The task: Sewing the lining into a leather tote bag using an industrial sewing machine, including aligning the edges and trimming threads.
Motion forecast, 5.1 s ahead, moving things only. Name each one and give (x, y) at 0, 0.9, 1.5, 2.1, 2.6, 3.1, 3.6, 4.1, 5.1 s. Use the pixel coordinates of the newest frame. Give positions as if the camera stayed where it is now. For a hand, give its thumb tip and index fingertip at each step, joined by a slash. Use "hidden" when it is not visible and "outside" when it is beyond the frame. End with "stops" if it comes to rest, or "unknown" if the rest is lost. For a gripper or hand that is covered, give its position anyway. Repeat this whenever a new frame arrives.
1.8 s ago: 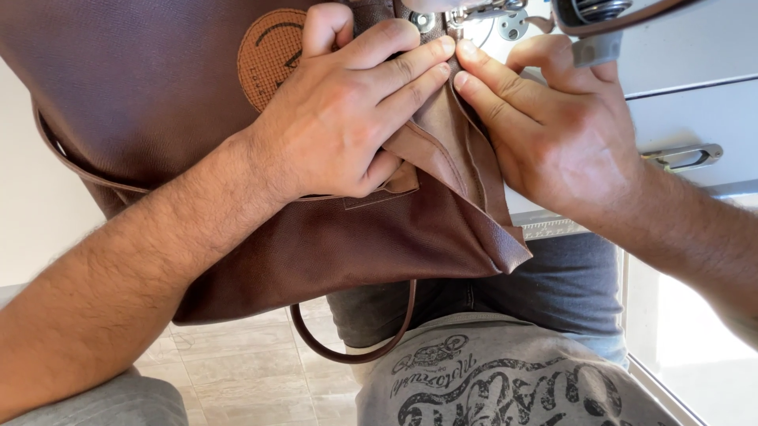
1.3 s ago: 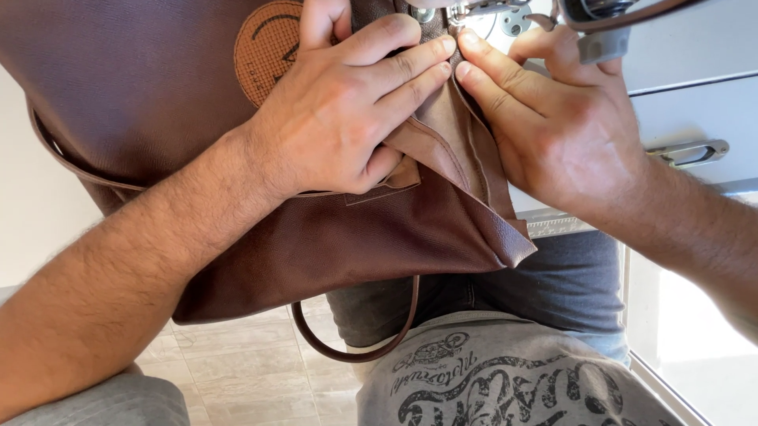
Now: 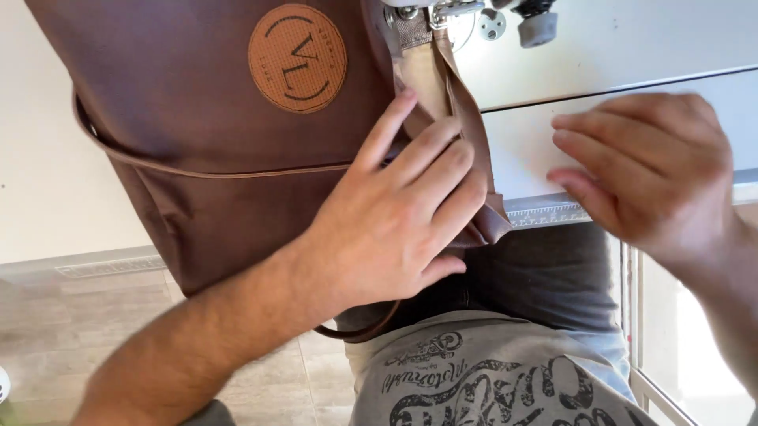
brown leather tote bag: (255, 101) (246, 97) (238, 109) (237, 110) (237, 104) (238, 100) (233, 103) stops
left hand: (461, 267)/(473, 172) (426, 254)/(429, 193) (433, 263)/(439, 200) (431, 270)/(441, 203) (476, 252)/(429, 120) (468, 244)/(420, 128) (460, 246)/(417, 128) (463, 247)/(419, 125) (467, 235)/(425, 107)
right hand: (546, 174)/(559, 140) (584, 19)/(592, 9) (464, 109)/(469, 87) (468, 85)/(464, 89) (472, 82)/(459, 90) (468, 101)/(466, 93) (469, 100)/(457, 89) (470, 101)/(456, 86) (484, 101)/(460, 79)

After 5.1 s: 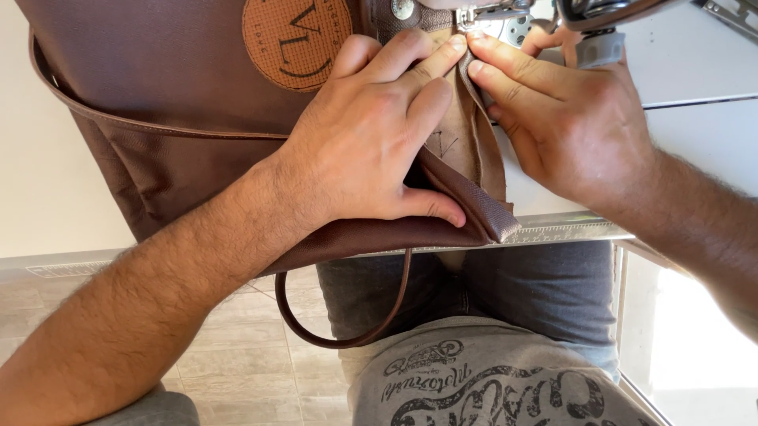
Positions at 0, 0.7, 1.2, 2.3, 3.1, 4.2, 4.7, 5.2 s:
brown leather tote bag: (227, 80) (238, 67) (239, 69) (240, 64) (230, 63) stops
left hand: (470, 232)/(434, 94) (452, 200)/(470, 147) (446, 234)/(453, 159) (487, 234)/(445, 110) (475, 236)/(439, 100) (474, 230)/(442, 90) (475, 224)/(441, 87) (470, 214)/(449, 88)
right hand: (497, 91)/(473, 66) (495, 117)/(497, 116) (468, 111)/(490, 96) (474, 121)/(484, 84) (475, 122)/(475, 90) (476, 115)/(471, 81) (478, 110)/(470, 74) (487, 112)/(482, 91)

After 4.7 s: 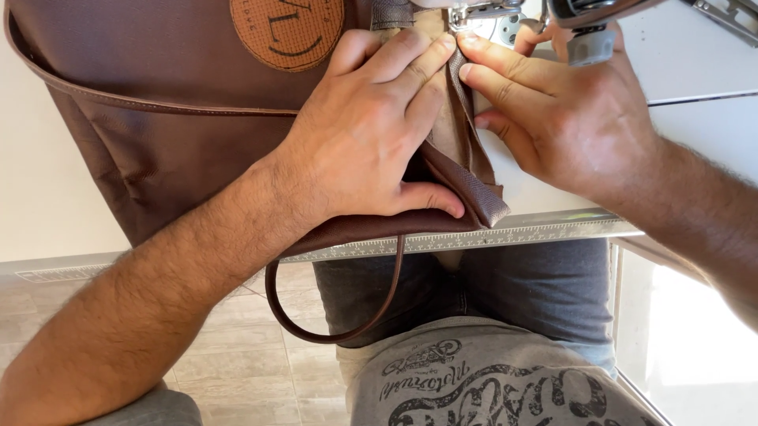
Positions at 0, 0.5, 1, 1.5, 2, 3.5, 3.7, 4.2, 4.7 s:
brown leather tote bag: (213, 62) (218, 59) (225, 61) (221, 64) (219, 64) (233, 50) (250, 52) (297, 25) outside
left hand: (471, 221)/(436, 83) (466, 211)/(444, 84) (456, 190)/(453, 192) (453, 199)/(428, 221) (435, 190)/(428, 210) (492, 198)/(492, 191) (508, 224)/(499, 210) (531, 198)/(536, 207) (508, 181)/(488, 207)
right hand: (474, 106)/(466, 70) (483, 107)/(477, 86) (482, 126)/(498, 144) (471, 129)/(479, 145) (470, 138)/(473, 148) (495, 159)/(502, 162) (501, 172)/(499, 167) (579, 181)/(559, 163) (550, 172)/(571, 153)

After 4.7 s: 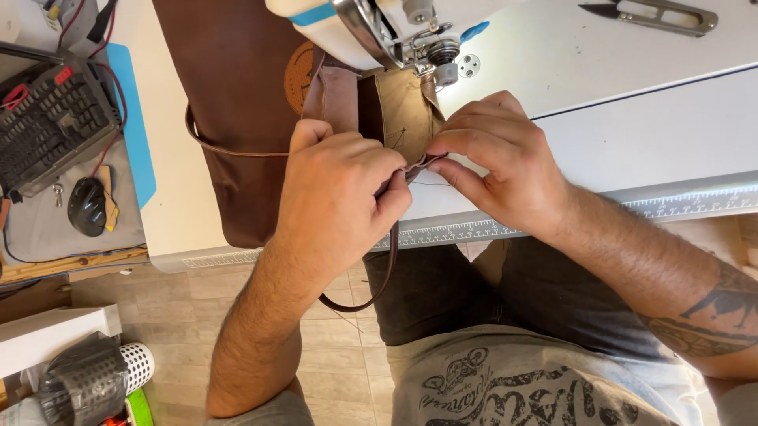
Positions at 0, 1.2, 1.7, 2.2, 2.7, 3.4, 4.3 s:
brown leather tote bag: (261, 95) (249, 121) (256, 109) (259, 109) (256, 101) (262, 98) (265, 103)
left hand: (393, 170)/(385, 188) (419, 241)/(401, 174) (421, 233)/(401, 161) (414, 223)/(405, 152) (416, 206)/(399, 147) (420, 209)/(403, 126) (430, 208)/(403, 94)
right hand: (424, 163)/(433, 149) (425, 176)/(420, 168) (438, 188)/(429, 192) (430, 138)/(432, 131) (408, 128)/(412, 128) (415, 139)/(409, 101) (412, 138)/(415, 105)

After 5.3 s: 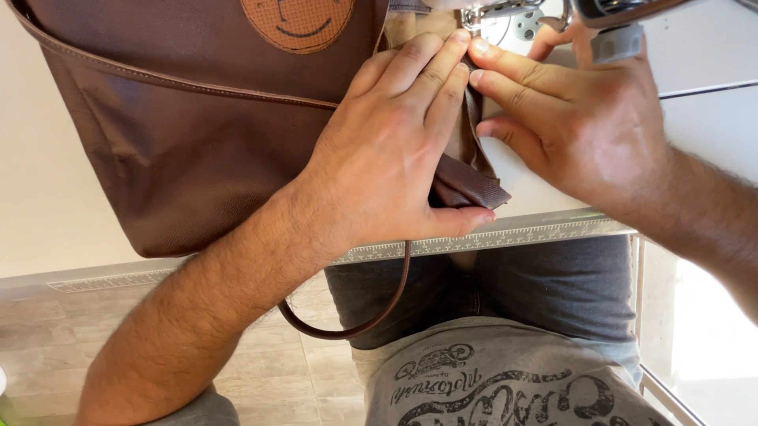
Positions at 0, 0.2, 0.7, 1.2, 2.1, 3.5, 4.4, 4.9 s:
brown leather tote bag: (223, 62) (219, 62) (235, 56) (235, 65) (228, 64) (230, 72) (231, 146) (231, 173)
left hand: (489, 221)/(464, 68) (492, 217)/(464, 61) (495, 217)/(464, 108) (489, 237)/(479, 134) (497, 215)/(461, 99) (495, 201)/(457, 85) unknown
right hand: (474, 123)/(475, 75) (474, 117)/(476, 69) (481, 112)/(482, 91) (477, 123)/(480, 89) (474, 122)/(478, 83) (472, 98)/(475, 71) unknown

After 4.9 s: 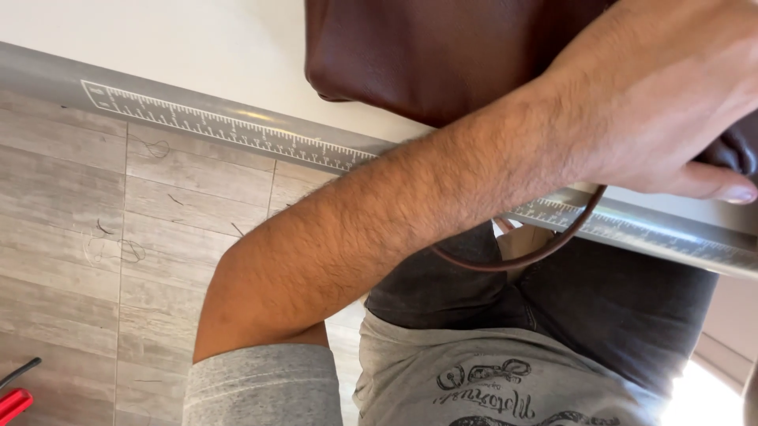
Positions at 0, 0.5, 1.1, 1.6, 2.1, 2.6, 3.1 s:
brown leather tote bag: (450, 41) (481, 10) outside outside outside hidden hidden
left hand: outside/(698, 92) outside/(743, 74) outside outside outside outside outside

